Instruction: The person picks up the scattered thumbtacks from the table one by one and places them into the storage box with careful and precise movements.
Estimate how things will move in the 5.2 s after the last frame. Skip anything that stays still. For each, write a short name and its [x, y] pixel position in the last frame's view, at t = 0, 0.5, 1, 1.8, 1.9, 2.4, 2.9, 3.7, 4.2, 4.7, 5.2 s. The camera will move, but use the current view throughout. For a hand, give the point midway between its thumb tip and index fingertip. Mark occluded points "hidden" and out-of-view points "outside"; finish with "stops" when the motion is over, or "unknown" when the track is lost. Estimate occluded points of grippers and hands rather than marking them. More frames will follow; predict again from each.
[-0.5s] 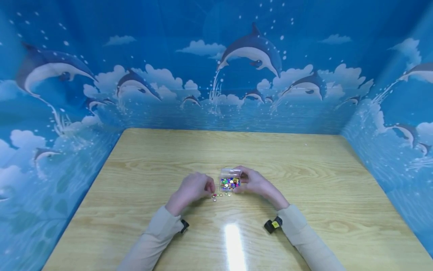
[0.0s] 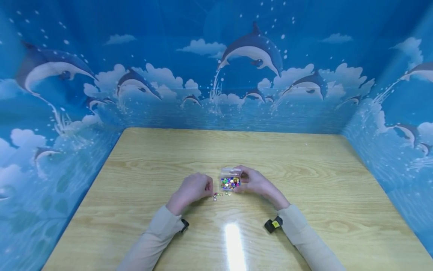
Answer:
pink thumbtack: [212, 193] [211, 190] [223, 177] hidden hidden hidden hidden hidden hidden hidden hidden
dark thumbtack: [214, 196] [214, 196] [214, 196] [214, 196] [215, 196] [214, 188] [220, 183] hidden hidden hidden hidden
red thumbtack: [216, 194] [216, 194] [216, 194] [216, 194] [216, 194] [216, 194] [216, 194] [216, 194] [218, 190] [218, 188] [222, 181]
left hand: [211, 195] [210, 189] [224, 179] [217, 194] [216, 196] [214, 190] [220, 184] [228, 178] [218, 191] [217, 191] [222, 181]

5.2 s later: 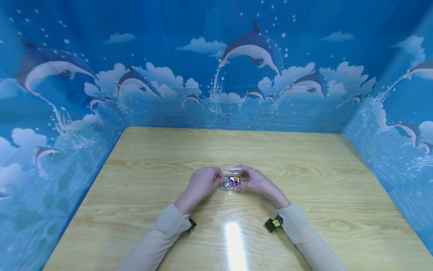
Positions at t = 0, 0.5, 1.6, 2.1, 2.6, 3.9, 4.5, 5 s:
silver thumbtack: [215, 199] [215, 199] [217, 191] [229, 181] [231, 177] hidden hidden hidden
small metallic thumbtack: [219, 194] [219, 194] [219, 194] [219, 194] [219, 194] [220, 183] [230, 177] hidden
left hand: [222, 180] [228, 179] [217, 191] [230, 183] [231, 178] [221, 184] [233, 177] [223, 190]

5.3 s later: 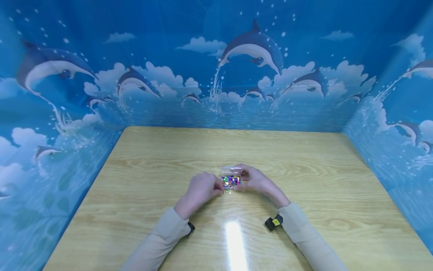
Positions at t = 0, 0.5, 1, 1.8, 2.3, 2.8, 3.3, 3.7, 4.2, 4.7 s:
gold thumbtack: [222, 192] [219, 189] [222, 182] hidden hidden hidden hidden hidden hidden hidden
gold thumbtack: [227, 191] [227, 191] [227, 191] [227, 191] [227, 191] [227, 193] [225, 190] [226, 180] [233, 177] hidden
left hand: [223, 193] [219, 190] [222, 184] [229, 183] [227, 191] [227, 194] [224, 190] [226, 180] [235, 176] [231, 189]

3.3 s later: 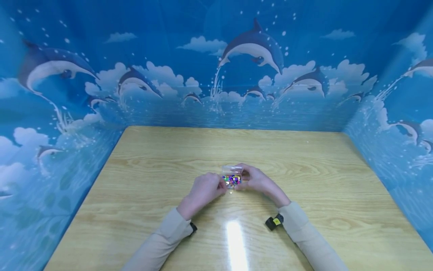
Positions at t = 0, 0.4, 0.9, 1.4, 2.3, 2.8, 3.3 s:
gold thumbtack: [225, 189] [226, 180] [234, 176] hidden hidden hidden hidden
gold thumbtack: [231, 192] [231, 192] [231, 192] [231, 192] [230, 192] [222, 186] [231, 180]
left hand: [224, 190] [226, 180] [235, 175] [232, 189] [228, 195] [220, 186] [232, 179]

